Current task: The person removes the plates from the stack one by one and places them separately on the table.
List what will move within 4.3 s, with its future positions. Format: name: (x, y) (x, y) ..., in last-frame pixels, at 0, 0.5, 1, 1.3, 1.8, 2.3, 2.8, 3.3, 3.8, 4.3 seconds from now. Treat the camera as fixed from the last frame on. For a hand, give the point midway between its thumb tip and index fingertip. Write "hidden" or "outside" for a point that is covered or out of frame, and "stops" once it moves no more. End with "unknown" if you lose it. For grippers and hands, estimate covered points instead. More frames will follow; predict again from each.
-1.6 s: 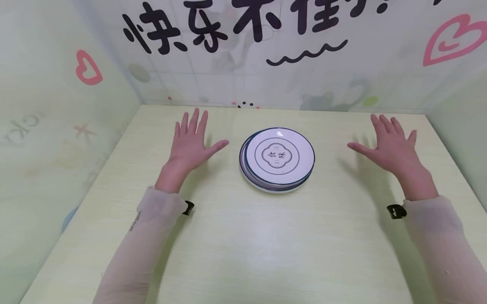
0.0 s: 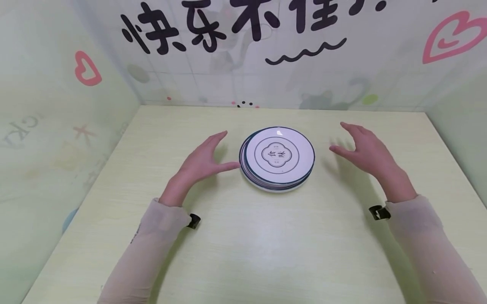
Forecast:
left hand: (226, 148) (235, 155) (243, 160) stops
right hand: (329, 136) (318, 139) (306, 143) (301, 147) (299, 149) (300, 150) (301, 149) (304, 149) (308, 149) (311, 148)

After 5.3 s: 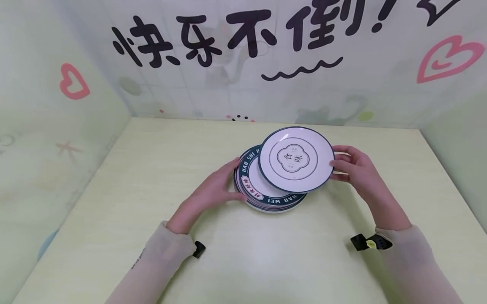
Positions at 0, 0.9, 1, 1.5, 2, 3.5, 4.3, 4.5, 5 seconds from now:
white plate with flower emblem: (296, 160) (308, 145) (309, 144) (313, 139) (318, 137) (326, 134) (327, 136) (326, 137) (327, 140)
right hand: (323, 155) (335, 146) (336, 146) (340, 144) (343, 143) (348, 143) (347, 146) (346, 147) (344, 149)

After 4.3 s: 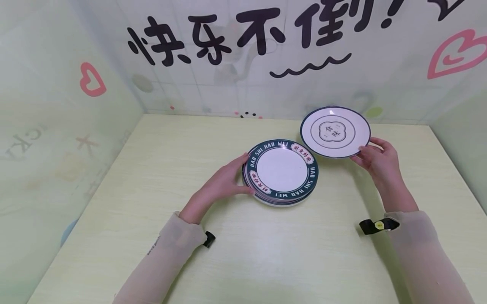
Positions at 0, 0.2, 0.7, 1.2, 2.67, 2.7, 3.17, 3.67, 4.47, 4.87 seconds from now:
white plate with flower emblem: (335, 133) (334, 134) (334, 137) (332, 140) (328, 142) stops
right hand: (355, 142) (353, 143) (352, 145) (350, 148) (348, 152) (348, 152) (348, 151) (351, 149) (343, 150) (336, 151)

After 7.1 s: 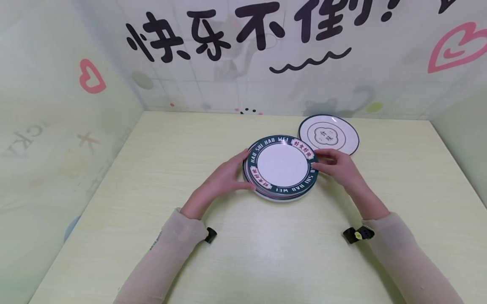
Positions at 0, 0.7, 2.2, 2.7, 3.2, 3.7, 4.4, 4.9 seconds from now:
plate with green lettered rim: (282, 165) (283, 166) (296, 166) (305, 159) (319, 150) (330, 145) (346, 139) (355, 137)
right hand: (306, 157) (307, 158) (321, 156) (332, 150) (344, 145) (356, 141) (370, 140) (379, 141)

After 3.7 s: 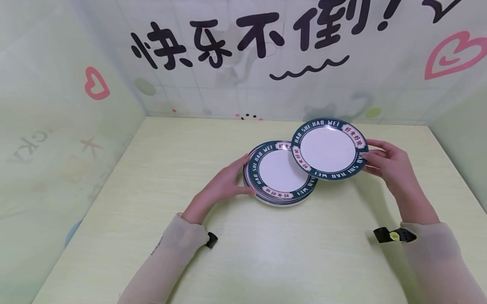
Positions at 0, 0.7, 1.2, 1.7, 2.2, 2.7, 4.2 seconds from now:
plate with green lettered rim: (329, 149) (344, 144) (353, 142) (362, 138) (371, 138) (378, 140) (390, 142)
right hand: (354, 146) (369, 145) (378, 145) (385, 146) (393, 147) (398, 150) (406, 156)

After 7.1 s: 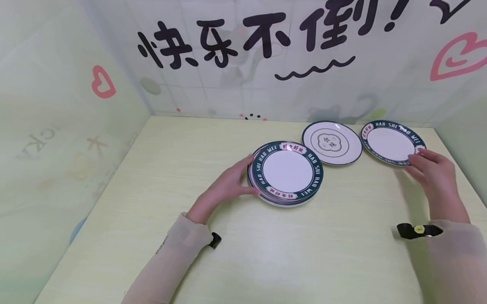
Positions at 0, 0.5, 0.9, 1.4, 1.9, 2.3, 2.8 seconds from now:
right hand: (402, 152) (388, 150) (375, 149) (358, 152) (345, 154) (340, 154) (332, 157)

